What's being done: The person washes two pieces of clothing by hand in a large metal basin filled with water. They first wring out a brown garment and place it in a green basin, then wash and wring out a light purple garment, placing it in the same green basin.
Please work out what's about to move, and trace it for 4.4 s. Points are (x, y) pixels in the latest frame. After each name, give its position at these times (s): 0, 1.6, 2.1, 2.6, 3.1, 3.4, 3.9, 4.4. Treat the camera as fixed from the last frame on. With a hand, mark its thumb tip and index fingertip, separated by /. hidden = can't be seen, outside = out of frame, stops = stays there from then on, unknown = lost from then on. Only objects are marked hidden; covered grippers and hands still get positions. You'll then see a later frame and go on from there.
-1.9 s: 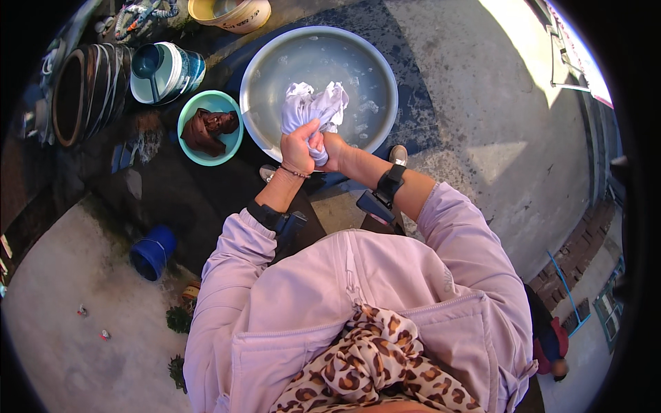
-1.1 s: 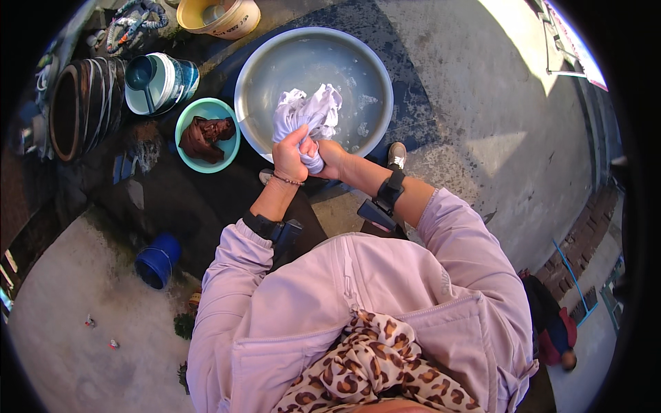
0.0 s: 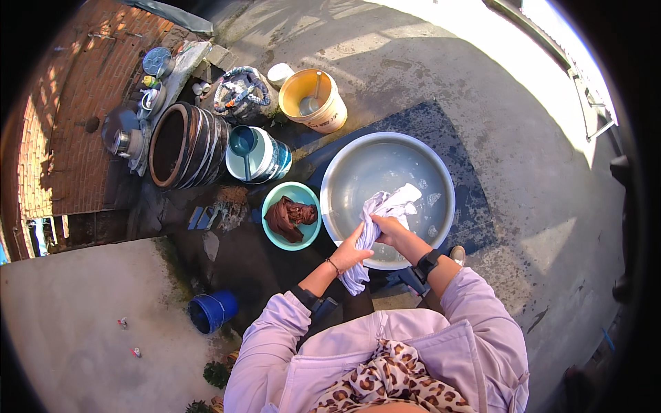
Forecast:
light purple garment: (372, 225) (396, 209) (384, 215) (374, 235) (371, 229) (378, 223) (389, 221) (395, 224)
left hand: (373, 252)/(363, 223) (377, 258)/(371, 246) (375, 262)/(371, 251) (361, 222)/(381, 229) (368, 226)/(376, 227) (366, 224)/(377, 231) (388, 252)/(390, 254) (395, 258)/(380, 231)
right hand: (371, 214)/(367, 217) (380, 214)/(388, 219) (374, 226)/(382, 232) (369, 222)/(371, 235) (382, 214)/(390, 225) (413, 211)/(409, 230) (395, 212)/(387, 214) (395, 220)/(400, 222)

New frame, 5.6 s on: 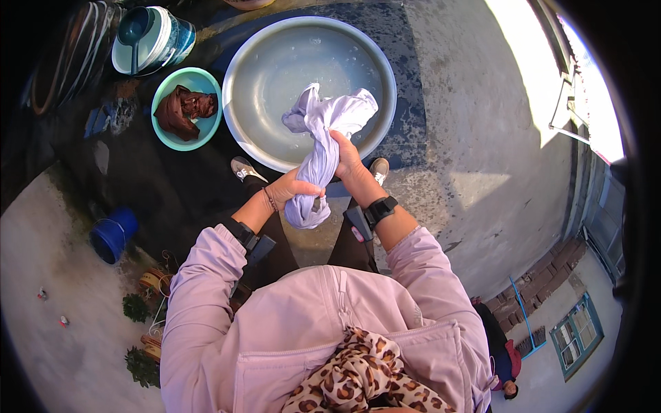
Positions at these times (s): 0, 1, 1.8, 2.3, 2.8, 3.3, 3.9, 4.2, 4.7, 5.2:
light purple garment: (323, 142) (325, 129) (305, 133) (315, 137) (330, 130) (329, 126) (315, 127) (318, 117) (334, 132) (333, 141)
left hand: (318, 189)/(328, 174) (320, 187)/(315, 170) (301, 146)/(317, 143) (297, 174)/(320, 183) (340, 172)/(335, 166) (342, 174)/(326, 161) (307, 137)/(330, 135) (299, 144)/(326, 144) (326, 152)/(343, 157) (337, 155)/(338, 160)
right hand: (330, 128)/(318, 128) (325, 140)/(342, 135) (349, 111)/(341, 111) (351, 115)/(311, 114) (338, 121)/(340, 119) (337, 128)/(348, 124) (333, 100)/(339, 120) (362, 102)/(328, 104) (354, 92)/(328, 92) (354, 108)/(342, 111)

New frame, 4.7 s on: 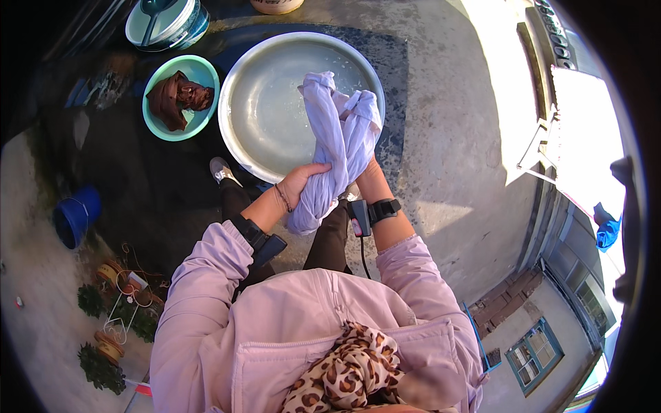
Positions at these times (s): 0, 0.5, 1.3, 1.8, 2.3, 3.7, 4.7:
light purple garment: (335, 147) (325, 156) (316, 155) (326, 158) (321, 173) (325, 179) (324, 193)
left hand: (328, 163)/(340, 171) (329, 169)/(327, 174) (316, 151)/(325, 151) (316, 154)/(332, 159) (324, 166)/(319, 170) (321, 160)/(332, 146) (333, 172)/(328, 164)
right hand: (359, 114)/(334, 109) (350, 129)/(337, 129) (353, 131)/(346, 120) (356, 121)/(335, 111) (326, 140)/(333, 131) (341, 125)/(332, 118) (325, 144)/(337, 140)

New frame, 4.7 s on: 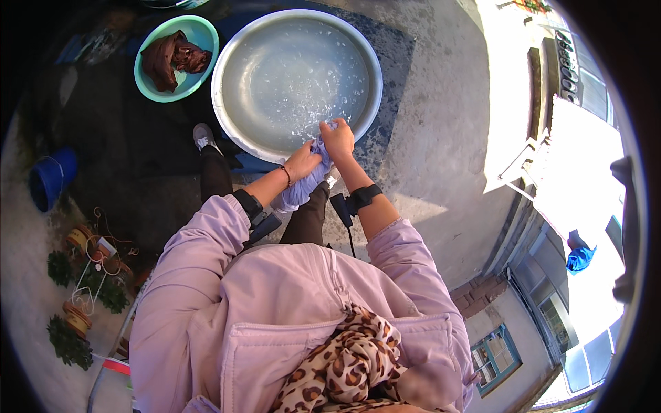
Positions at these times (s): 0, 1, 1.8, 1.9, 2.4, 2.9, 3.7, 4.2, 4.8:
light purple garment: (311, 173) (322, 163) (319, 184) (319, 184) (319, 186) (321, 186) (322, 175) (289, 132) (184, 118)
left hand: (324, 153)/(319, 145) (323, 137)/(339, 145) (337, 158)/(330, 160) (337, 159)/(328, 161) (339, 163)/(327, 165) (341, 164)/(331, 166) (333, 156)/(326, 159) (224, 107)/(258, 123) (136, 107)/(150, 99)
right hand: (320, 125)/(332, 123) (328, 123)/(324, 117) (309, 139)/(317, 140) (309, 140)/(316, 140) (309, 141)/(317, 142) (313, 137)/(322, 141) (317, 116)/(321, 120) (342, 117)/(321, 113) (162, 116)/(170, 97)

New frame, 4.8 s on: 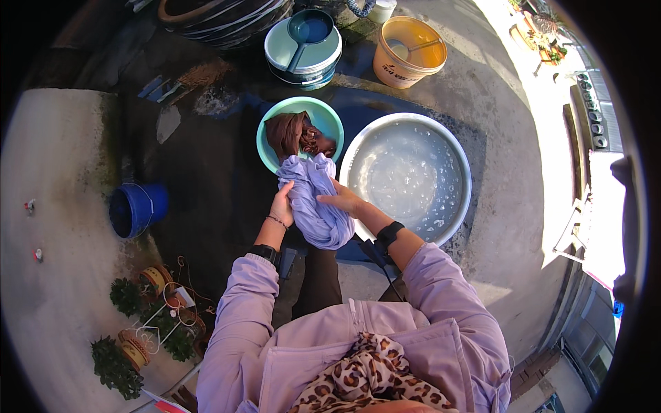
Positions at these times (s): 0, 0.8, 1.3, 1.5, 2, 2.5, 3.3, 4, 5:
light purple garment: (314, 200) (300, 135) (300, 135) (300, 135) (300, 135) (300, 135) (300, 135) (298, 138) (293, 146)
left hand: (292, 180)/(303, 177) (268, 189)/(267, 185) (282, 266)/(280, 262) (281, 277)/(278, 272) (224, 265)/(223, 261) (230, 246)/(230, 241) (243, 223)/(251, 224) (274, 172)/(278, 172) (300, 136)/(301, 126)
right hand: (320, 197)/(322, 181) (318, 197)/(322, 192) (407, 262)/(408, 259) (413, 271)/(412, 269) (380, 270)/(384, 264) (355, 236)/(355, 237) (335, 167)/(345, 159) (313, 135)/(321, 126) (322, 141)/(321, 136)

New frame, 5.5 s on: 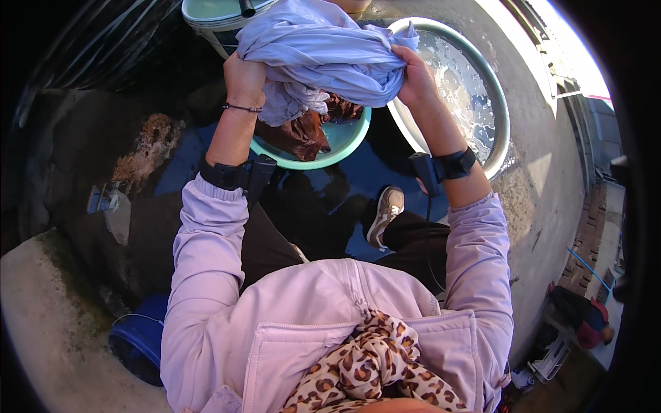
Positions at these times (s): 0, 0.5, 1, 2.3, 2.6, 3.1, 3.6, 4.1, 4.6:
light purple garment: (320, 57) (309, 116) (302, 120) (300, 128) (307, 121) (309, 130) (315, 131) (308, 119) (308, 132)
left hand: (261, 41)/(266, 39) (277, 113)/(256, 105) (293, 156)/(294, 130) (290, 154)/(284, 144) (292, 134)/(291, 113) (302, 164)/(292, 151) (300, 135)/(289, 133) (267, 121)/(266, 122) (300, 148)/(290, 133)
right hand: (392, 46)/(385, 42) (356, 104)/(364, 100) (325, 131)/(334, 119) (321, 139)/(329, 121) (334, 115)/(335, 102) (322, 143)/(313, 123) (315, 145)/(306, 131) (354, 100)/(350, 93) (312, 128)/(317, 110)

